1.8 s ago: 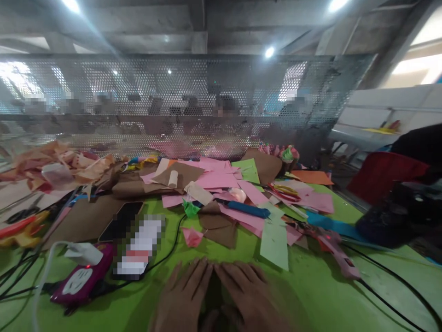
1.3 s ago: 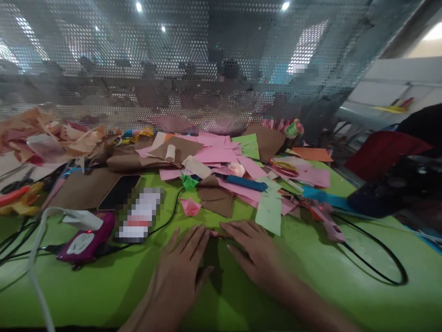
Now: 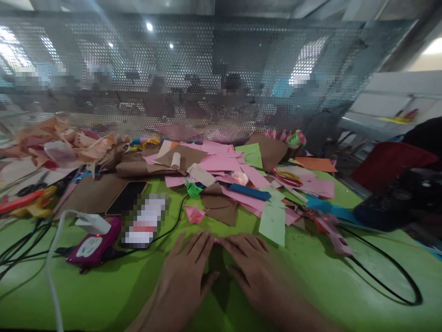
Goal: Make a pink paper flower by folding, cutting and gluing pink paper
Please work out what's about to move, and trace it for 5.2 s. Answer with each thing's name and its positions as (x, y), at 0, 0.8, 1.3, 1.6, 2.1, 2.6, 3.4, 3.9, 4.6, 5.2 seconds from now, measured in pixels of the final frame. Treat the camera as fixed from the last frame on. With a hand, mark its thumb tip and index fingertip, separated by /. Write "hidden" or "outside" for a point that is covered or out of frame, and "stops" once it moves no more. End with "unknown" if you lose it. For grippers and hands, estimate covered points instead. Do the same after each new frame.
pink paper petal: (215, 240) (215, 233) (213, 247) (179, 217) (184, 190) (195, 196) (215, 194) (215, 196) (217, 198) (220, 199)
pink paper petal: (194, 215) (194, 215) (194, 215) (194, 215) (193, 215) (210, 202) (221, 198) (218, 203) (221, 202) (225, 204)
thin wooden stick: hidden (229, 242) (235, 252) (243, 221) hidden hidden hidden hidden hidden hidden
left hand: (214, 270)/(215, 239) (200, 254)/(211, 229) (211, 240)/(217, 241) (188, 215)/(191, 214) (187, 191)/(182, 183) (198, 197)/(192, 192) (217, 201)/(212, 198) (214, 198)/(215, 196) (215, 208)/(222, 202) (215, 207)/(222, 203)
right hand: (233, 264)/(217, 241) (234, 258)/(223, 241) (257, 253)/(243, 250) (261, 218)/(251, 212) (203, 212)/(198, 210) (214, 200)/(218, 200) (221, 196)/(226, 195) (218, 198)/(224, 196) (220, 195)/(222, 196) (222, 193)/(224, 196)

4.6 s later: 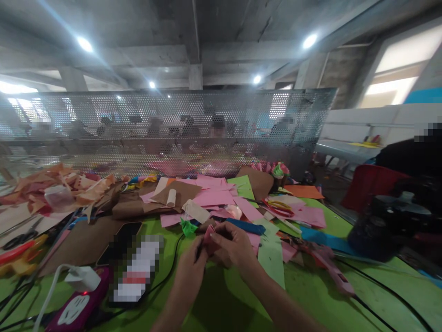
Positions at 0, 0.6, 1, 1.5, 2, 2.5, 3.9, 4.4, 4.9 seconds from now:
pink paper petal: (209, 236) (211, 237) (212, 246) (214, 259) (219, 240) (232, 239) (231, 239) (230, 245) (217, 237)
pink paper petal: (211, 242) (214, 243) (218, 250) (217, 268) (230, 247) (240, 244) (235, 238) (236, 245) (221, 236)
left hand: (207, 248)/(213, 240) (207, 247)/(214, 241) (204, 236)/(211, 236) (207, 243)/(209, 243) (212, 234)/(214, 236) (221, 237)/(229, 239) (217, 234)/(217, 242) (219, 237)/(221, 246) (221, 233)/(221, 245)
right hand: (211, 233)/(213, 234) (213, 232)/(215, 233) (214, 231)/(216, 231) (220, 249)/(214, 248) (225, 236)/(223, 236) (232, 228)/(233, 233) (233, 226)/(235, 233) (230, 231)/(232, 237) (223, 249)/(220, 223)

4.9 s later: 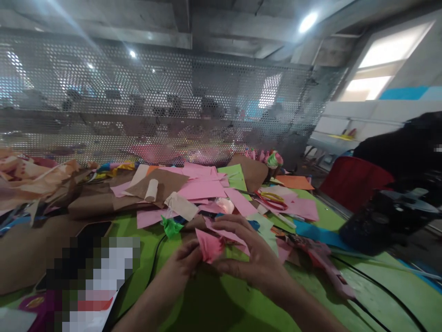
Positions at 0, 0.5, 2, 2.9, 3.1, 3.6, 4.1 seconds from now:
pink paper petal: (208, 245) (223, 240) (215, 238) (212, 234) (215, 238) (226, 256) (223, 247)
pink paper petal: (214, 250) (227, 245) (225, 243) (223, 238) (227, 244) (235, 260) (233, 251)
left hand: (214, 243)/(213, 254) (221, 258)/(226, 252) (214, 254)/(216, 263) (213, 250)/(217, 252) (214, 254)/(218, 258) (201, 275)/(223, 258) (207, 266)/(221, 260)
right hand: (216, 265)/(213, 229) (225, 241)/(230, 243) (229, 232)/(232, 236) (231, 229)/(232, 230) (231, 232)/(232, 235) (225, 241)/(233, 241) (234, 228)/(226, 230)

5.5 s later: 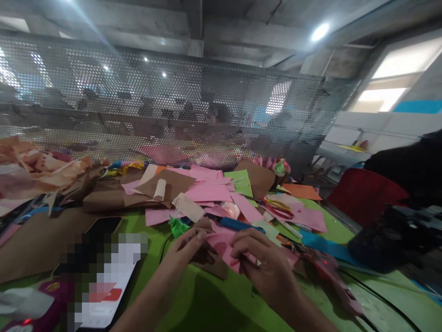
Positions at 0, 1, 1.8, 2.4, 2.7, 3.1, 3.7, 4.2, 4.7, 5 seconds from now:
pink paper petal: (220, 243) (210, 242) (217, 261) (218, 258) (219, 255) (214, 248) (212, 244) (212, 253) (213, 258) (213, 258)
pink paper petal: (231, 255) (244, 260) (208, 285) (211, 286) (210, 282) (208, 278) (211, 272) (215, 276) stops
pink hot glue gun: (333, 279) (333, 279) (343, 282) (385, 282) (401, 264) (306, 233) (253, 243) (247, 249) stops
left hand: (205, 231)/(212, 233) (199, 227)/(200, 231) (214, 253)/(209, 249) (211, 253)/(207, 249) (211, 249)/(205, 247) (207, 243)/(203, 246) (206, 239)/(201, 244) (209, 243)/(201, 251) (208, 247)/(201, 254) (206, 247)/(201, 254)
right hand: (239, 255)/(234, 262) (241, 246)/(244, 249) (321, 274)/(321, 273) (374, 292)/(375, 294) (383, 308)/(377, 274) (310, 255)/(291, 244) (244, 255)/(238, 256) (240, 263)/(234, 264) (237, 263)/(232, 264) (237, 261)/(231, 259)

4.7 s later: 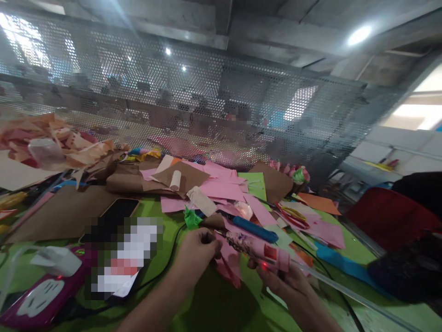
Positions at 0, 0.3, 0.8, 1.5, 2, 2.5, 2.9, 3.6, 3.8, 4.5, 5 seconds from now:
left hand: (224, 243)/(217, 248) (222, 243)/(216, 248) (219, 243)/(217, 248) (217, 242)/(216, 248) (218, 240)/(215, 247) (218, 241)/(216, 248) (220, 240)/(215, 248) (219, 238)/(214, 246) stops
right hand: (257, 264)/(248, 263) (257, 262)/(247, 259) (256, 261)/(246, 253) (256, 262)/(248, 257) (257, 263)/(248, 256) (255, 262)/(244, 252) (255, 262)/(246, 256) (257, 260)/(250, 260) (256, 261)/(249, 258) (259, 259)/(255, 263) (260, 259)/(256, 264)

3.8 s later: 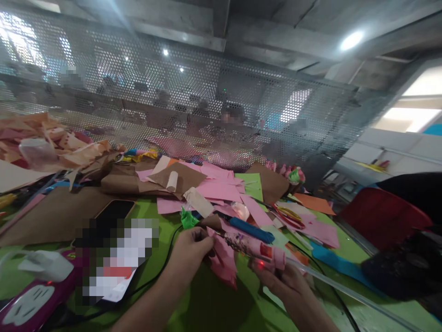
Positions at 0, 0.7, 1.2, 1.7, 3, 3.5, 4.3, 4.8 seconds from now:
pink paper petal: (222, 254) (220, 251) (220, 251) (221, 251) (222, 248) (220, 246) stops
pink hot glue gun: (258, 251) (263, 250) (263, 249) (265, 250) (267, 249) (269, 248) stops
left hand: (217, 238)/(210, 247) (216, 234)/(211, 242) (217, 236)/(212, 243) (216, 234)/(211, 242) (216, 231)/(211, 240) (213, 229)/(207, 236) stops
right hand: (252, 262)/(245, 259) (255, 259)/(251, 264) (256, 259)/(252, 265) (257, 259)/(254, 268) (259, 259)/(256, 260) (261, 258)/(257, 260) (266, 259)/(254, 248) (266, 260)/(254, 248)

